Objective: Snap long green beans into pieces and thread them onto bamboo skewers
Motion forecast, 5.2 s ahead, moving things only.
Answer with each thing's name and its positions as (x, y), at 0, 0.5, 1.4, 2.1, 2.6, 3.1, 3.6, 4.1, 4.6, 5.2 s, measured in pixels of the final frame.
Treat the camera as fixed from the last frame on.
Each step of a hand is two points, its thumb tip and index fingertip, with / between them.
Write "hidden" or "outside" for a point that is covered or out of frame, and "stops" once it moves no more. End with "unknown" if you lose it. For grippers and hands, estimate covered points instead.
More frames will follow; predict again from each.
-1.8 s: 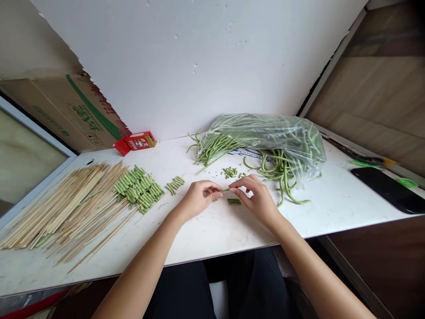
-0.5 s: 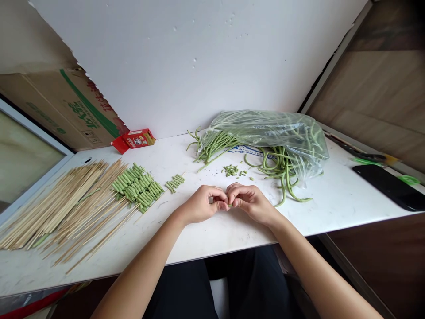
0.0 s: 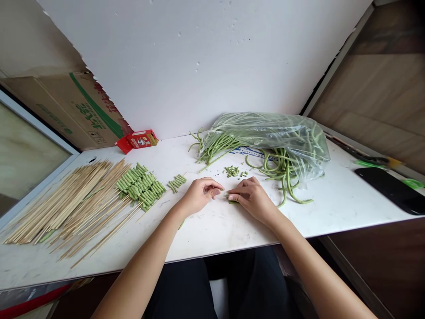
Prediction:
long green bean: (206, 193) (209, 199) (214, 196) (213, 197) (216, 192) (214, 196) (208, 188) (212, 190) (215, 192) (208, 206)
left hand: (222, 190)/(224, 190) (227, 201)/(224, 179) (230, 199)/(228, 199) (227, 201)/(228, 203) (227, 196)/(228, 195) (227, 199)/(227, 202) (221, 187)/(223, 187) (226, 191)/(225, 183) (225, 194)/(224, 192) (205, 208)/(210, 207)
right hand: (229, 193)/(228, 194) (225, 200)/(221, 195) (235, 195)/(228, 198) (231, 197)/(229, 201) (229, 195)/(228, 195) (229, 197)/(228, 203) (230, 190)/(229, 190) (235, 193)/(225, 185) (225, 195)/(222, 193) (212, 207)/(211, 206)

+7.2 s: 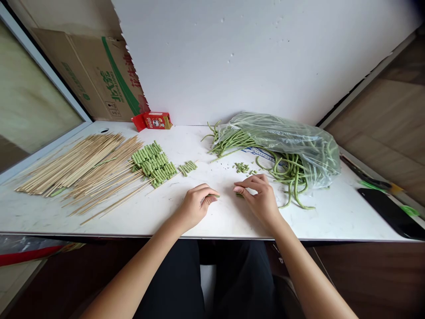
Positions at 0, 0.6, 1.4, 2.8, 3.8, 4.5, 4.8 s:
long green bean: (212, 197) (212, 190) (222, 198) (217, 198) (220, 197) (212, 201) (214, 195)
left hand: (215, 196)/(220, 198) (212, 194)/(217, 181) (219, 197)/(221, 197) (216, 199)/(223, 183) (218, 197)/(219, 197) (212, 199)/(216, 206) (215, 196)/(220, 194)
right hand: (234, 187)/(233, 186) (250, 177)/(241, 181) (225, 197)/(222, 198) (222, 200)/(219, 195) (224, 196)/(221, 197) (224, 200)/(222, 207) (233, 188)/(230, 188)

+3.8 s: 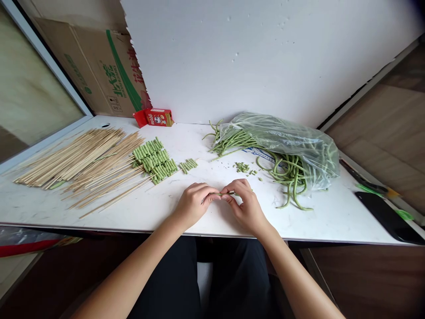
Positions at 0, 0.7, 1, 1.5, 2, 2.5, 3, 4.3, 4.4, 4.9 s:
bamboo skewer with green bean pieces: (186, 166) (186, 166) (186, 166) (186, 166) (186, 166) (186, 166) (186, 166) (212, 189) stops
long green bean: (220, 195) (212, 198) (214, 193) (213, 189) (215, 188) (223, 192) (228, 186) (244, 179) stops
left hand: (218, 195)/(219, 196) (212, 197)/(216, 204) (215, 195)/(220, 192) (214, 190)/(219, 187) (215, 192)/(218, 181) (200, 190)/(201, 186) (153, 190)/(155, 191) (166, 197)/(172, 201) stops
right hand: (224, 194)/(222, 196) (224, 199)/(222, 205) (233, 187)/(231, 187) (242, 183)/(239, 183) (234, 190)/(232, 183) (227, 194)/(222, 192) (230, 188)/(226, 188) (247, 177)/(242, 180) stops

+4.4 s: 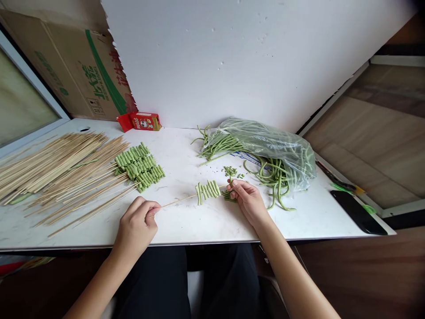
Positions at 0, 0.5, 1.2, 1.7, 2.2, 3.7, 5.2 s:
right hand: (233, 182)/(229, 185) (233, 183)/(229, 186) (232, 184)/(229, 188) (232, 185)/(230, 190) (231, 185)/(229, 189) (227, 188)/(228, 195) (238, 182)/(236, 181)

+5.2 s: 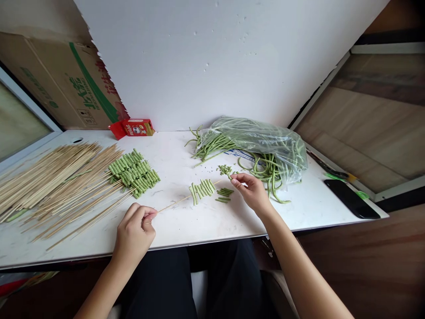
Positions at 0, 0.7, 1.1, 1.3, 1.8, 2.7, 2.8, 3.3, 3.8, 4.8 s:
short green bean piece: (233, 175) (223, 183) (224, 182) (224, 183) (224, 184) (221, 186) (221, 186) (218, 191) (218, 193) (215, 186)
right hand: (231, 179)/(230, 179) (225, 183)/(222, 184) (226, 183)/(223, 184) (226, 183)/(223, 186) (224, 185)/(223, 186) (221, 188)/(221, 189) (221, 188)/(221, 190) (219, 192)/(220, 194) (217, 193)/(218, 195) (230, 184)/(230, 183)

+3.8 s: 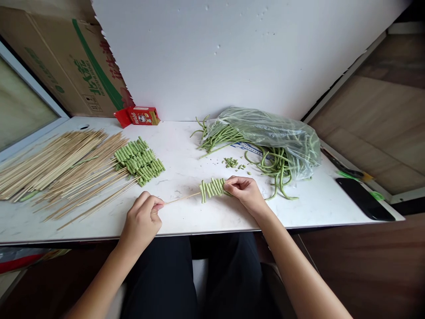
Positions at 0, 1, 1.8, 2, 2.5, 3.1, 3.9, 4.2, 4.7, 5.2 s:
short green bean piece: hidden (236, 175) (232, 177) (232, 177) (232, 177) (232, 177) (233, 178) (233, 179) (232, 180) (231, 182)
right hand: (223, 185)/(223, 187) (237, 177)/(236, 176) (234, 179)/(231, 179) (233, 180)/(231, 180) (234, 180)/(233, 179) (234, 180)/(232, 179) (233, 181)/(233, 182) (232, 182)/(232, 182) (230, 183)/(231, 184) (229, 185)/(231, 185)

